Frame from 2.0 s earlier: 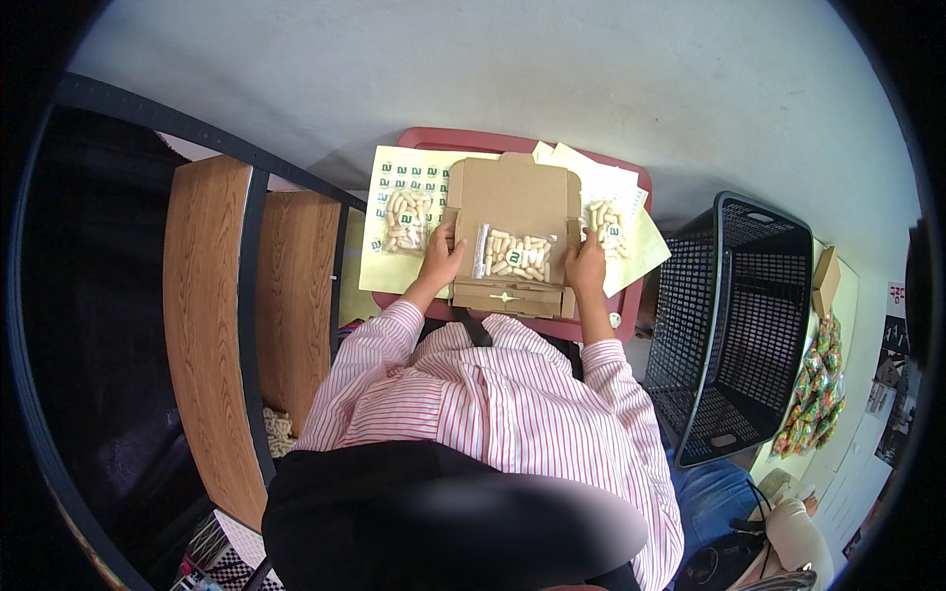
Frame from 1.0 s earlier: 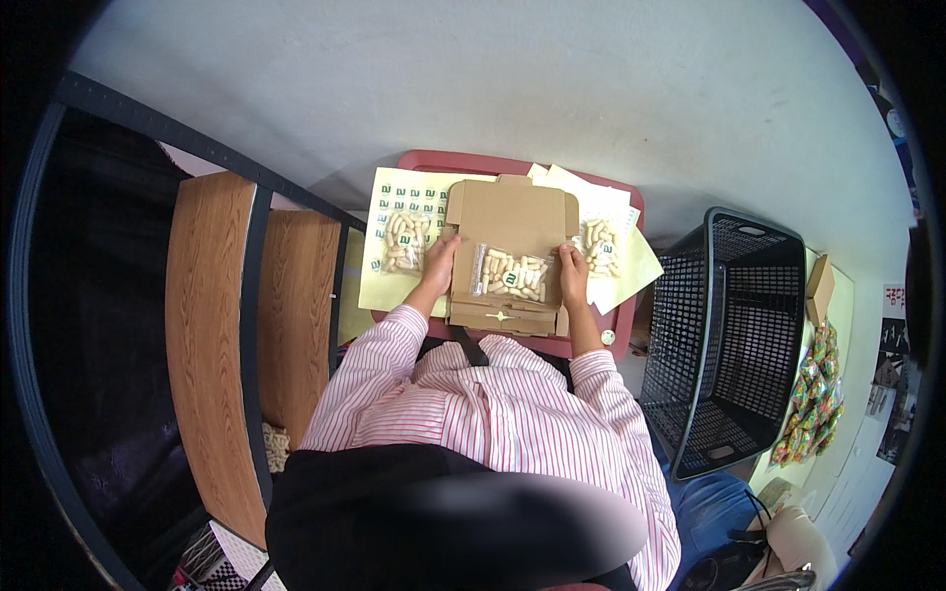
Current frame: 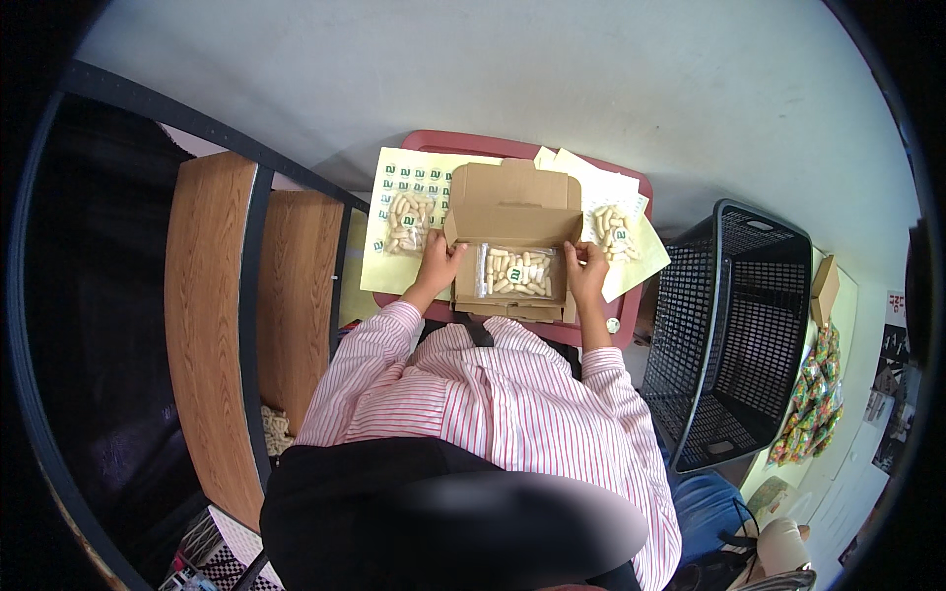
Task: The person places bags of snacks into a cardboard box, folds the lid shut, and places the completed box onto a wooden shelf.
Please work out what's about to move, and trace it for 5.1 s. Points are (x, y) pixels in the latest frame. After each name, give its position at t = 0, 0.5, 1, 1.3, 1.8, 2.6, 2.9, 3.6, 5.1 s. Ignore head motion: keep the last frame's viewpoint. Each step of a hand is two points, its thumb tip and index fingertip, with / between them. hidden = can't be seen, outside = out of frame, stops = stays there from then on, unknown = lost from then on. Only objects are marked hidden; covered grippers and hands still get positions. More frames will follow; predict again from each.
brown cardboard mailer box: (513, 245) (514, 259) (514, 274) (513, 265) (510, 263) (511, 263) (511, 263) (512, 258) (510, 225)
left hand: (462, 244)/(456, 234) (464, 262)/(455, 242) (472, 297)/(465, 248) stops
right hand: (566, 246)/(575, 247) (565, 263)/(572, 244) (556, 296)/(572, 258) (532, 306)/(559, 255) (528, 302)/(544, 261) (527, 297)/(541, 262) (526, 298)/(541, 262) (527, 292)/(538, 262) (524, 259)/(519, 239)

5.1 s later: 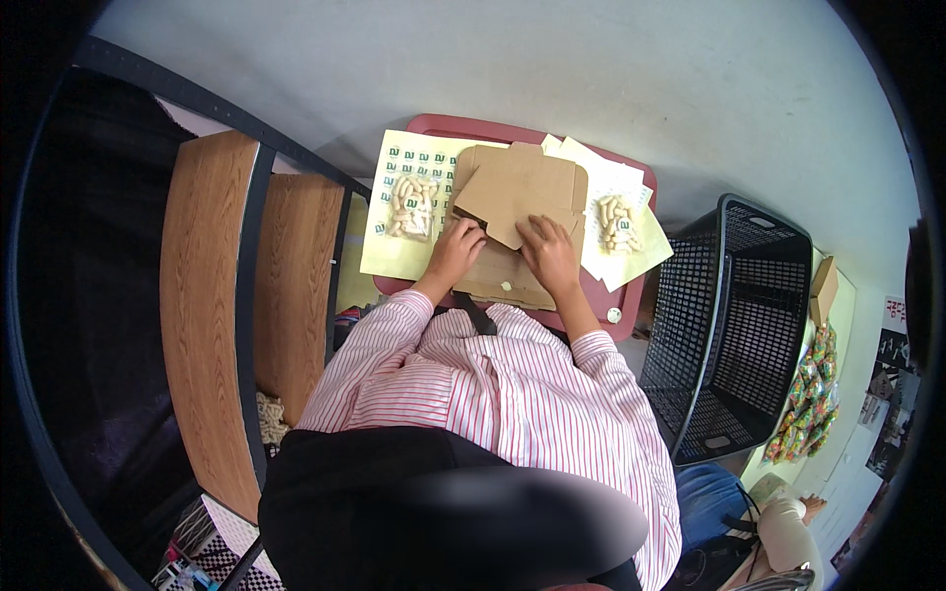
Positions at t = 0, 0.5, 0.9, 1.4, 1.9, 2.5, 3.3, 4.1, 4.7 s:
right hand: (526, 246)/(522, 225) (530, 243)/(522, 221) (521, 251)/(520, 226) (515, 249)/(519, 226) (517, 248)/(521, 226) (515, 249)/(519, 227) (507, 243)/(518, 230) (507, 244)/(510, 237) (520, 252)/(517, 238)

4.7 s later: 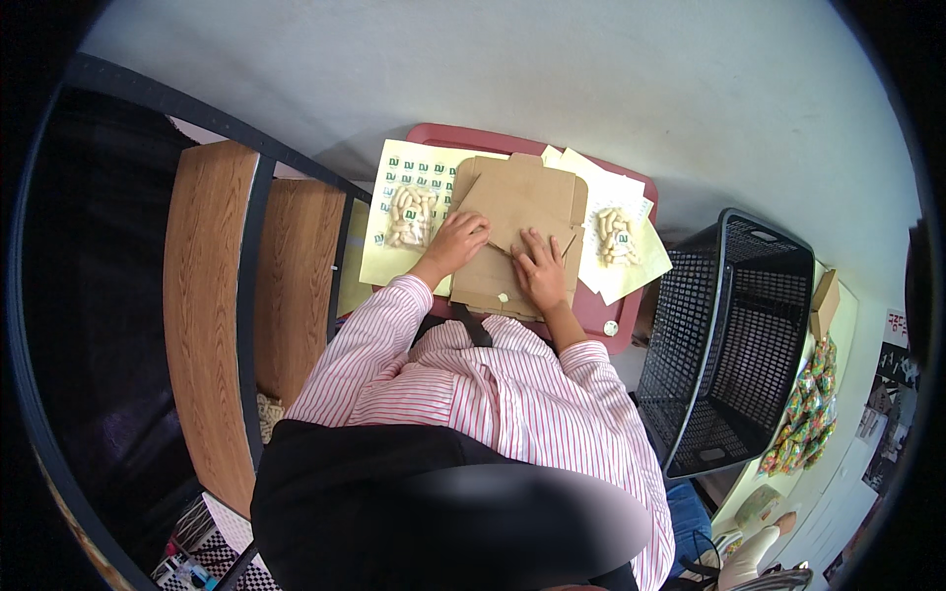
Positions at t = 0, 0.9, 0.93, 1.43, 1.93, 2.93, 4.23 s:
brown cardboard mailer box: (516, 223) (519, 223) (519, 222) (547, 229) (515, 254) (505, 258) (211, 268)
left hand: (484, 243)/(485, 236) (493, 247)/(527, 196) (494, 248)/(528, 196) (544, 274)/(520, 201) (522, 246)/(509, 209) (510, 220)/(505, 203) (205, 280)/(183, 272)
right hand: (518, 263)/(515, 249) (522, 274)/(528, 239) (524, 273)/(533, 236) (525, 250)/(549, 223) (541, 250)/(545, 242) (521, 255)/(529, 252) (535, 286)/(547, 265)

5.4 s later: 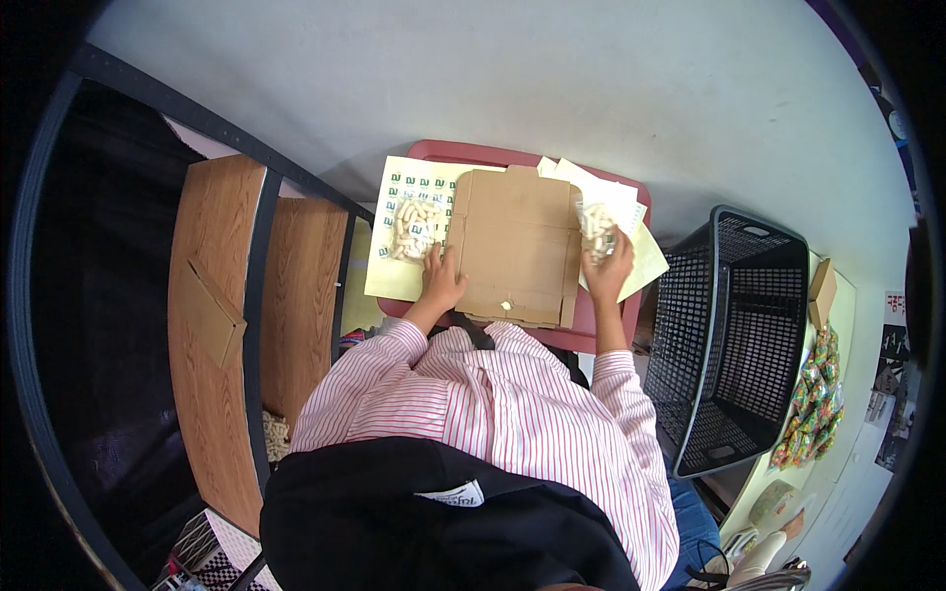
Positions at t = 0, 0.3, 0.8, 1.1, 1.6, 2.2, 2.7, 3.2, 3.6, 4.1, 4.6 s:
clear bag of pale snacks: (597, 229) (506, 260) (502, 260) (505, 260) (517, 257) stops
left hand: (464, 278)/(449, 246) (460, 276)/(445, 245) (453, 278)/(443, 253) (447, 276)/(443, 256) (456, 273)/(451, 253) (457, 289)/(460, 258) (455, 308)/(462, 267) (466, 320)/(471, 304) (468, 295)/(471, 289) (467, 283)/(468, 279) (469, 276)/(485, 265)
right hand: (589, 252)/(619, 226) (523, 286)/(514, 251) (502, 280)/(501, 249) (509, 272)/(510, 238) (571, 285)/(577, 274) (573, 295)/(572, 284) (566, 294)/(568, 289) (560, 292)/(566, 290) (560, 295)/(566, 293) (551, 310)/(558, 291) (551, 290)/(550, 278)

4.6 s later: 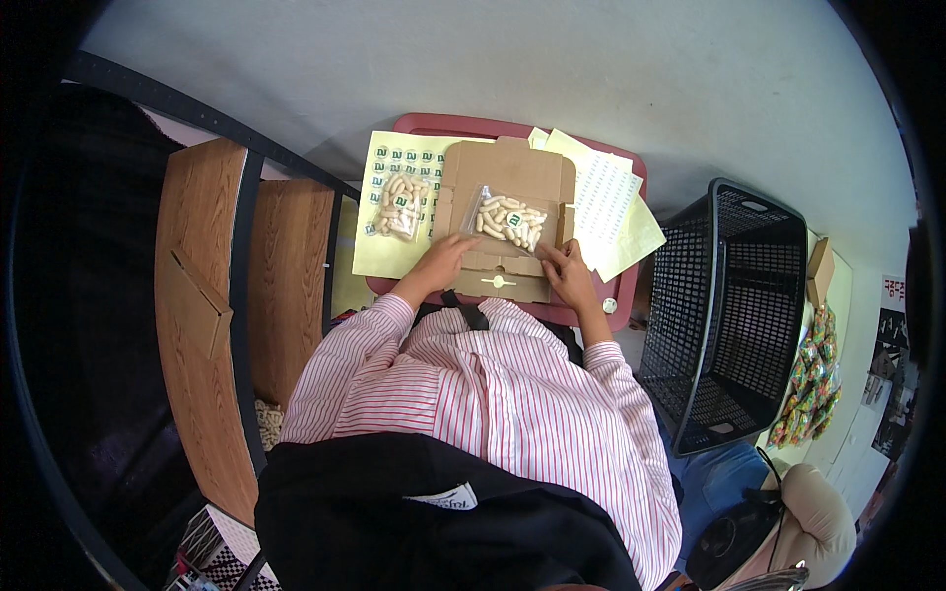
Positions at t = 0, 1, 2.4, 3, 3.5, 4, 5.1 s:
brown cardboard mailer box: (506, 204) (507, 201) (506, 206) (505, 206) (505, 207) (513, 219) (511, 241)
clear bag of pale snacks: (510, 220) (510, 220) (500, 231) (505, 236) (517, 258) stops
left hand: (461, 251)/(477, 240) (470, 265)/(475, 252) (448, 254)/(443, 239) (444, 240)/(431, 218) (450, 227)/(446, 204) (448, 211)/(457, 207) (462, 236)/(460, 231)
right hand: (545, 264)/(544, 252) (534, 272)/(541, 259) (516, 254)/(509, 220) (528, 241)/(537, 211) (562, 221)/(561, 217) (568, 225)/(567, 222) (556, 246)/(560, 242)

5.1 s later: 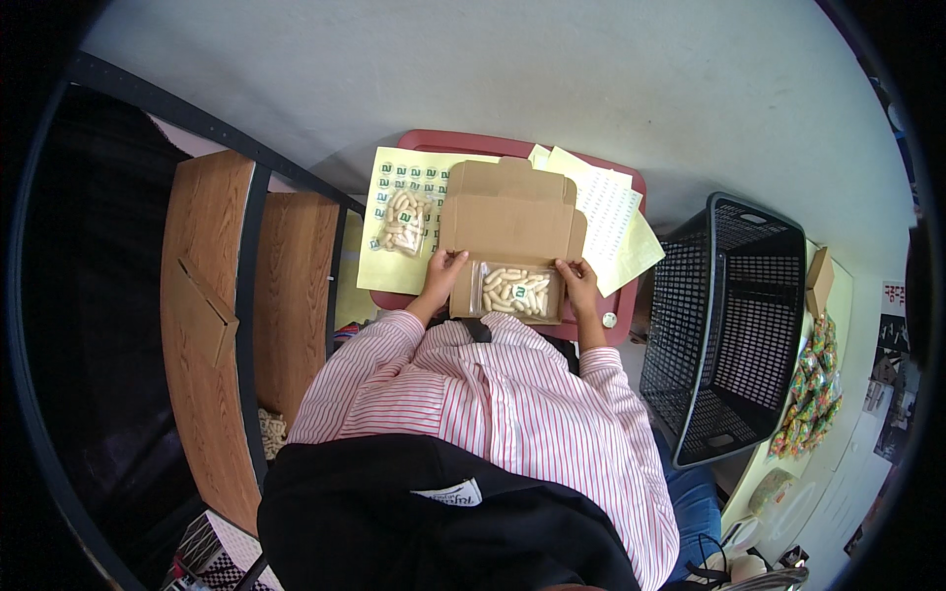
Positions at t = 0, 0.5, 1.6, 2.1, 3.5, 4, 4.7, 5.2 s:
brown cardboard mailer box: (513, 257) (514, 260) (512, 262) (511, 252) (513, 248) (509, 264) (502, 242) (499, 242)
left hand: (465, 252)/(463, 247) (465, 254)/(451, 264) (459, 267)/(454, 260) (464, 250)/(455, 229) (466, 255)/(462, 223) (469, 296)/(460, 230) (476, 232)/(463, 216) (477, 225)/(473, 222)
right hand: (557, 262)/(561, 258) (560, 264)/(564, 264) (568, 282)/(568, 269) (573, 268)/(578, 254) (560, 265)/(573, 238) (536, 299)/(569, 246) (525, 278)/(553, 264) (507, 247)/(507, 228)

